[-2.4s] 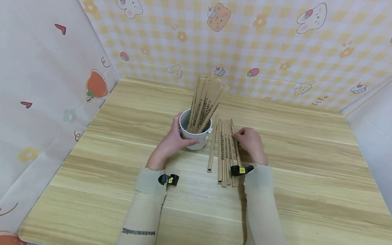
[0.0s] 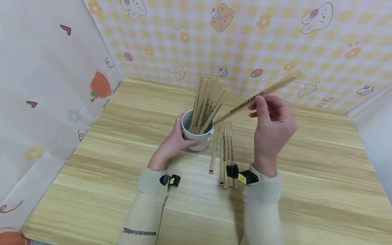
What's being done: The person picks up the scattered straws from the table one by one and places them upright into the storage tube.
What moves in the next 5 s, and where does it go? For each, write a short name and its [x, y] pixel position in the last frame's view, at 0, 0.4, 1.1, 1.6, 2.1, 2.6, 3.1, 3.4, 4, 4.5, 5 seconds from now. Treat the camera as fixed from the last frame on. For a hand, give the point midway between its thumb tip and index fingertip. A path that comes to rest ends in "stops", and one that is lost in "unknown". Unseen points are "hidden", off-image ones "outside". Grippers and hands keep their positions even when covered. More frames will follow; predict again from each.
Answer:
paper-wrapped straw: [256, 97] [247, 98] [226, 107] [219, 110] [216, 111] [214, 111] hidden hidden hidden hidden hidden
right hand: [257, 97] [247, 98] [229, 102] [222, 107] [217, 112] [219, 110] [233, 111] [233, 119] [230, 131] [229, 135] [234, 130]

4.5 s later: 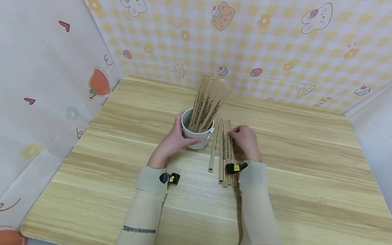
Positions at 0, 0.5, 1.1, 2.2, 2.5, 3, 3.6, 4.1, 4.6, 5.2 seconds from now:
paper-wrapped straw: [233, 153] [235, 148] [243, 128] [260, 101] [246, 100] [217, 109] stops
right hand: [229, 134] [234, 129] [247, 110] [272, 96] [258, 95] [224, 101] [215, 106] [221, 105] [235, 109] [234, 123]

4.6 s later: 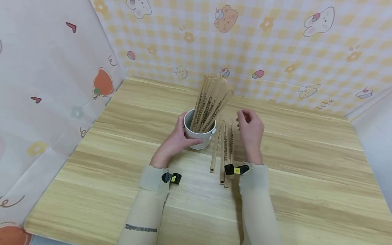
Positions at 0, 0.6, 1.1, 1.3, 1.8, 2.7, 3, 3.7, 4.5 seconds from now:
paper-wrapped straw: [232, 150] [232, 150] [232, 150] [231, 149] [232, 148] [249, 115] [261, 105] [252, 104] [221, 113]
right hand: [237, 111] [236, 124] [232, 131] [231, 132] [231, 134] [254, 105] [266, 101] [256, 101] [223, 111]

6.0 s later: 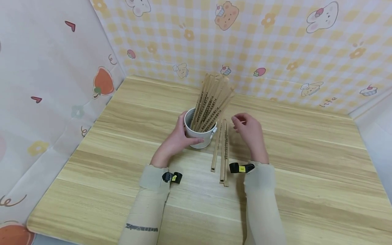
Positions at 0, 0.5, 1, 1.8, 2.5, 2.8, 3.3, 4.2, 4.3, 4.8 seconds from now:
paper-wrapped straw: [226, 153] [226, 153] [226, 152] [230, 150] [243, 124] [254, 112] [263, 104] [227, 110] [223, 110] [220, 111]
right hand: [231, 117] [229, 128] [226, 135] [230, 132] [249, 108] [260, 103] [273, 101] [231, 106] [227, 107] [221, 111]

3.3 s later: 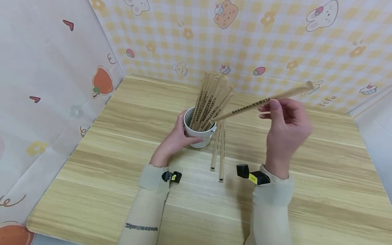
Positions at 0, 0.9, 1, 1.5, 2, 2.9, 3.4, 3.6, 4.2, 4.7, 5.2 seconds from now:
paper-wrapped straw: [262, 103] [226, 109] [222, 110] stops
paper-wrapped straw: [222, 150] [222, 150] [222, 150] [222, 150] [222, 150] [222, 150] [222, 150] [222, 150] [224, 150] [234, 134] [256, 106]
right hand: [272, 100] [231, 105] [227, 107] [221, 111] [227, 111] [222, 132] [222, 135] [222, 136] [223, 137] [234, 117] [261, 100]

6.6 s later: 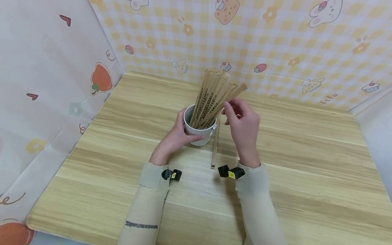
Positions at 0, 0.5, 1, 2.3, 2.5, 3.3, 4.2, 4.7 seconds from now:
paper-wrapped straw: [216, 142] [216, 142] [216, 142] [216, 142] [216, 142] [217, 141] [221, 140] [235, 124]
right hand: [223, 102] [214, 106] [213, 108] [221, 115] [220, 120] [216, 128] [221, 125] [241, 104]

